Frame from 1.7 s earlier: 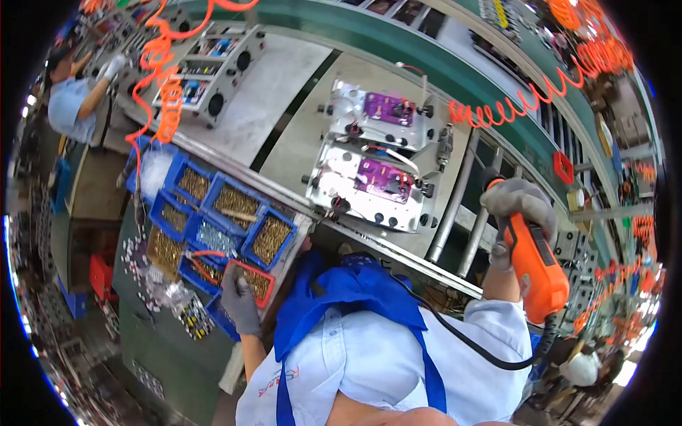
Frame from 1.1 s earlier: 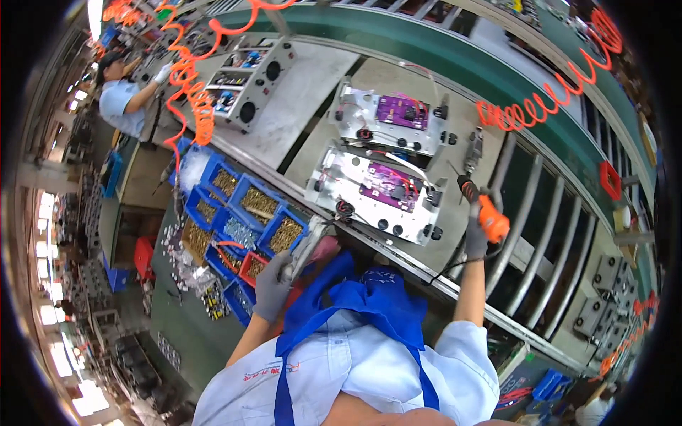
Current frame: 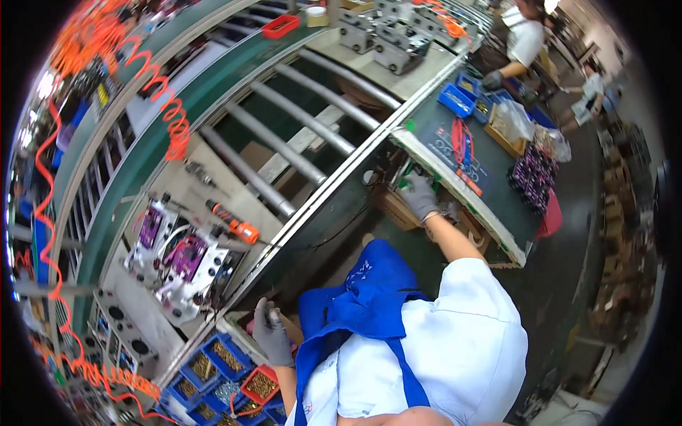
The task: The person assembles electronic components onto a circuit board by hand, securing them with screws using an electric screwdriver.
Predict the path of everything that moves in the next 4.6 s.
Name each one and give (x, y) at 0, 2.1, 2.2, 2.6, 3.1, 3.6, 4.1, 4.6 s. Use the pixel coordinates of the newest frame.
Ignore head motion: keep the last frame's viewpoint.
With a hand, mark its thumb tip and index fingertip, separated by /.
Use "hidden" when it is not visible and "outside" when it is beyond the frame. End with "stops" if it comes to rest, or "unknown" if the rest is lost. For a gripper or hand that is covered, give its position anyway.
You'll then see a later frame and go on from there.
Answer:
red wire with ring terminal: hidden (497, 147) (498, 148) (503, 155) (465, 120) (284, 169) (133, 205) (146, 213)
red wire with ring terminal: hidden (467, 146) (467, 149) (461, 146) (443, 116) (241, 214) (207, 358) (186, 353)
blue wire with ring terminal: hidden (488, 156) (489, 156) (493, 164) (455, 133) hidden hidden hidden
blue wire with ring terminal: hidden (463, 147) (463, 149) (459, 151) (441, 127) (250, 222) (238, 356) (202, 344)
left hand: (273, 312)/(265, 301) (456, 150)/(452, 150) (457, 154)/(452, 154) (455, 159)/(451, 159) (449, 137)/(450, 145) (276, 220)/(283, 212) (221, 353)/(227, 344) (196, 344)/(201, 335)
right hand: (405, 188)/(408, 177) (485, 165)/(483, 166) (487, 166)/(484, 166) (490, 174)/(488, 173) (460, 149)/(457, 148) (303, 199)/(299, 202) (157, 213)/(156, 210) (173, 222)/(173, 217)

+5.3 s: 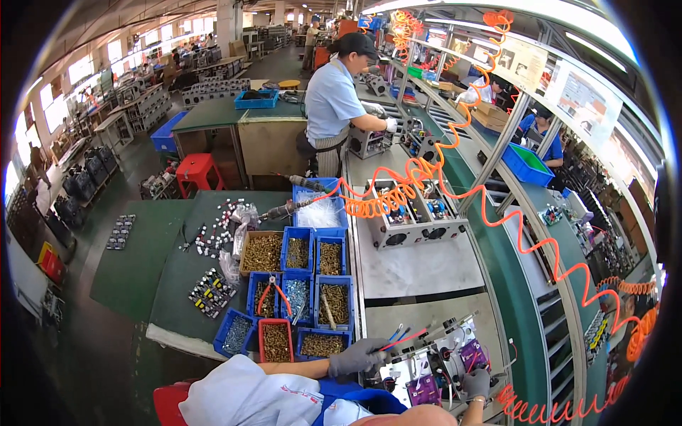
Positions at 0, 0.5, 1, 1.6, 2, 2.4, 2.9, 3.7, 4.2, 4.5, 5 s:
red wire with ring terminal: (403, 340) hidden hidden (437, 373) (450, 361) (450, 370) (493, 337) (495, 356) (495, 368) (491, 393) (450, 413)
blue wire with ring terminal: (393, 337) (404, 347) (415, 356) (417, 358) (418, 360) (447, 368) (478, 375) hidden hidden hidden (464, 365)
blue wire with ring terminal: (401, 338) (416, 353) (418, 361) (421, 371) (409, 349) (411, 359) (477, 336) hidden hidden hidden (415, 381)
left hand: (388, 354)/(395, 352) (407, 355)/(406, 355) (408, 370)/(408, 371) (405, 376)/(407, 377) (406, 365)/(406, 369) (408, 370)/(403, 377) (467, 342)/(471, 341) (457, 374)/(445, 375) (468, 376)/(464, 370) (445, 367)/(450, 365) (416, 387)/(412, 390)
right hand: (468, 375)/(471, 377) (436, 360)/(434, 352) (428, 364)/(419, 371) (450, 375)/(442, 372) (434, 364)/(433, 358) (423, 374)/(426, 365) (498, 374)/(500, 370) (459, 366)/(463, 362) (492, 372)/(488, 367) (493, 397)/(486, 393) (434, 421)/(436, 416)

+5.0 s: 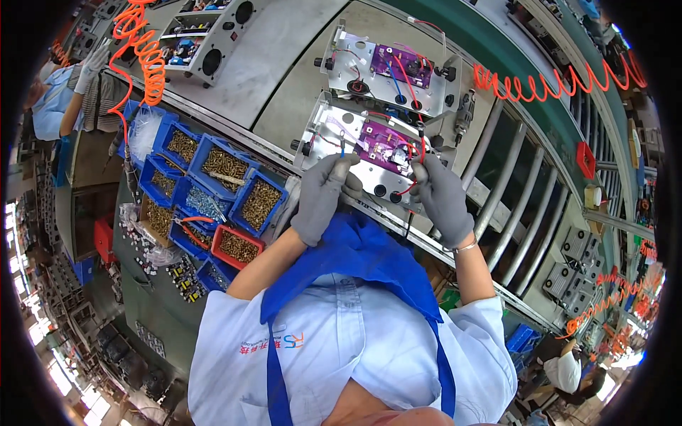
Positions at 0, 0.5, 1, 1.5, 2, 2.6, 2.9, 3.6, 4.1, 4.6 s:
red wire with ring terminal: (422, 158) (403, 158) (397, 159) (392, 159) stops
blue wire with ring terminal: (343, 152) (346, 174) (365, 149) (385, 152) (395, 167) (376, 175) hidden hidden hidden hidden
left hand: (347, 160)/(356, 161) (337, 145)/(348, 143) (371, 152)/(374, 148) (392, 162)/(385, 155) (390, 180)/(388, 174) (358, 175)/(351, 152) (346, 184)/(341, 170) (314, 228)/(306, 212) (220, 251)/(204, 243) (186, 193)/(175, 188)
right hand: (421, 171)/(418, 163) (404, 166)/(406, 162) (388, 166)/(395, 167) (402, 159)/(396, 151) (404, 147)/(401, 141) (371, 154)/(372, 146) (364, 157)/(366, 128) (345, 220)/(344, 202) (281, 238)/(278, 218) (277, 257)/(276, 235)

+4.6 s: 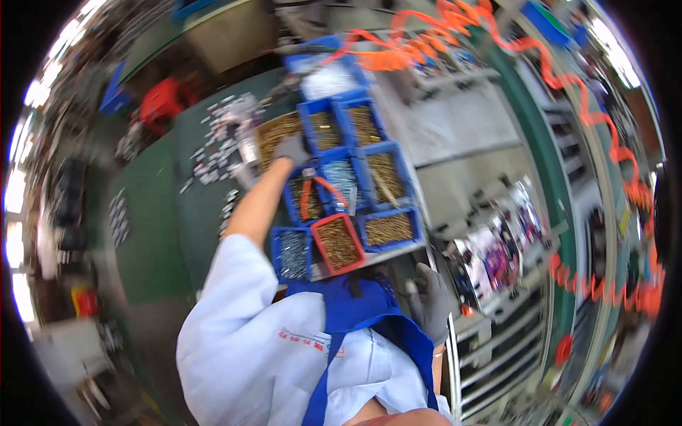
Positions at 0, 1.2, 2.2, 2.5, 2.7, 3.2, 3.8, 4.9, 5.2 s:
silver and black pneumatic screwdriver: hidden (523, 263) (588, 309) (590, 295) (588, 287) (583, 280) (569, 251) (565, 214) (588, 256)
left hand: (316, 154)/(304, 139) (327, 130)/(334, 122) (539, 243)/(538, 253) (538, 233)/(533, 245) (540, 220)/(527, 235) (521, 221)/(511, 221) (519, 226)/(509, 228) (513, 231)/(510, 226) (524, 216)/(525, 220)
right hand: (412, 284)/(423, 267) (517, 260)/(525, 268) (590, 305)/(602, 300) (590, 293)/(603, 287) (590, 285)/(601, 281) (585, 270)/(597, 269) (571, 233)/(580, 231) (564, 201)/(572, 194) (591, 242)/(601, 234)

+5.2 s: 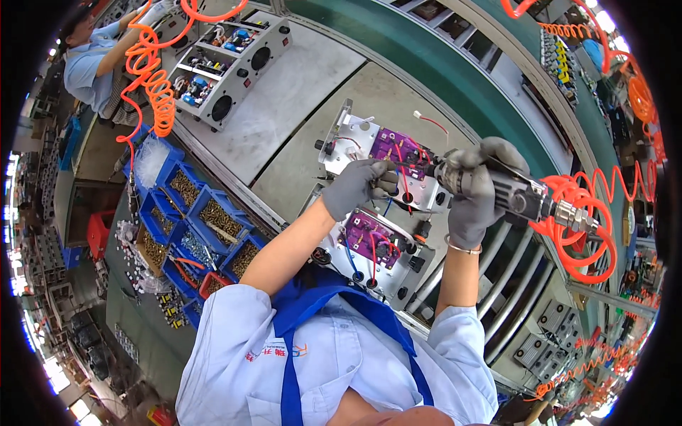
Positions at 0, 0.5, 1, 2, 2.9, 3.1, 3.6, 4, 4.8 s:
silver and black pneumatic screwdriver: (496, 189) (502, 207) (507, 216) (511, 194) (504, 183) (480, 155) (443, 128) (430, 97) (480, 296)
left hand: (383, 167)/(394, 167) (382, 168)/(393, 164) (390, 162)/(399, 173) (386, 146)/(389, 158) (396, 147)/(379, 155) (395, 148)/(383, 154) (398, 151)/(387, 153) (400, 154)/(390, 156) (360, 216)/(371, 215)
right hand: (480, 172)/(498, 143) (489, 192)/(507, 163) (497, 201)/(517, 180) (502, 175)/(516, 153) (501, 163)/(511, 146) (461, 133)/(479, 117) (418, 112)/(429, 95) (403, 93)/(416, 76) (481, 288)/(520, 258)

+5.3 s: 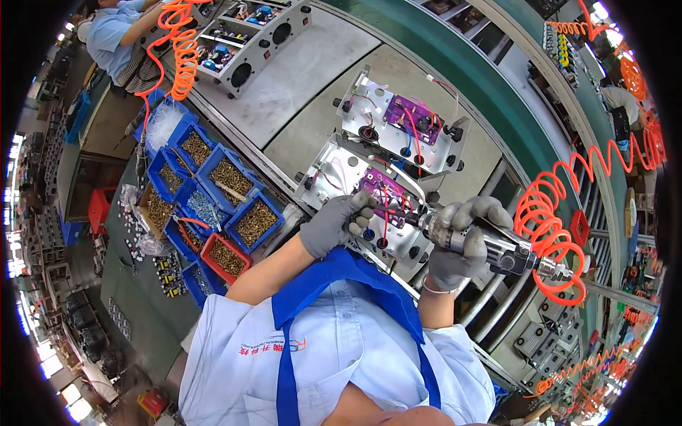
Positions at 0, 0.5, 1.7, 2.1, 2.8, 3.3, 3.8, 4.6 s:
silver and black pneumatic screwdriver: (485, 242) (501, 237) (420, 160) (412, 156) (466, 276) (479, 273) (486, 282) (460, 243)
blue wire with ring terminal: (363, 207) (363, 207) (363, 207) (363, 207) (363, 207) (363, 207) (363, 216) (371, 251)
left hand: (364, 196)/(375, 205) (384, 192)/(381, 208) (386, 190)/(376, 195) (382, 192)/(377, 194) (356, 216)/(371, 223) (367, 220)/(379, 230) (368, 210)/(350, 217) (372, 217)/(369, 219)
right hand: (476, 237)/(499, 208) (504, 229)/(518, 201) (390, 150)/(397, 131) (387, 153)/(392, 133) (457, 268)/(482, 239) (477, 268)/(495, 239) (488, 274)/(507, 245) (442, 231)/(458, 209)

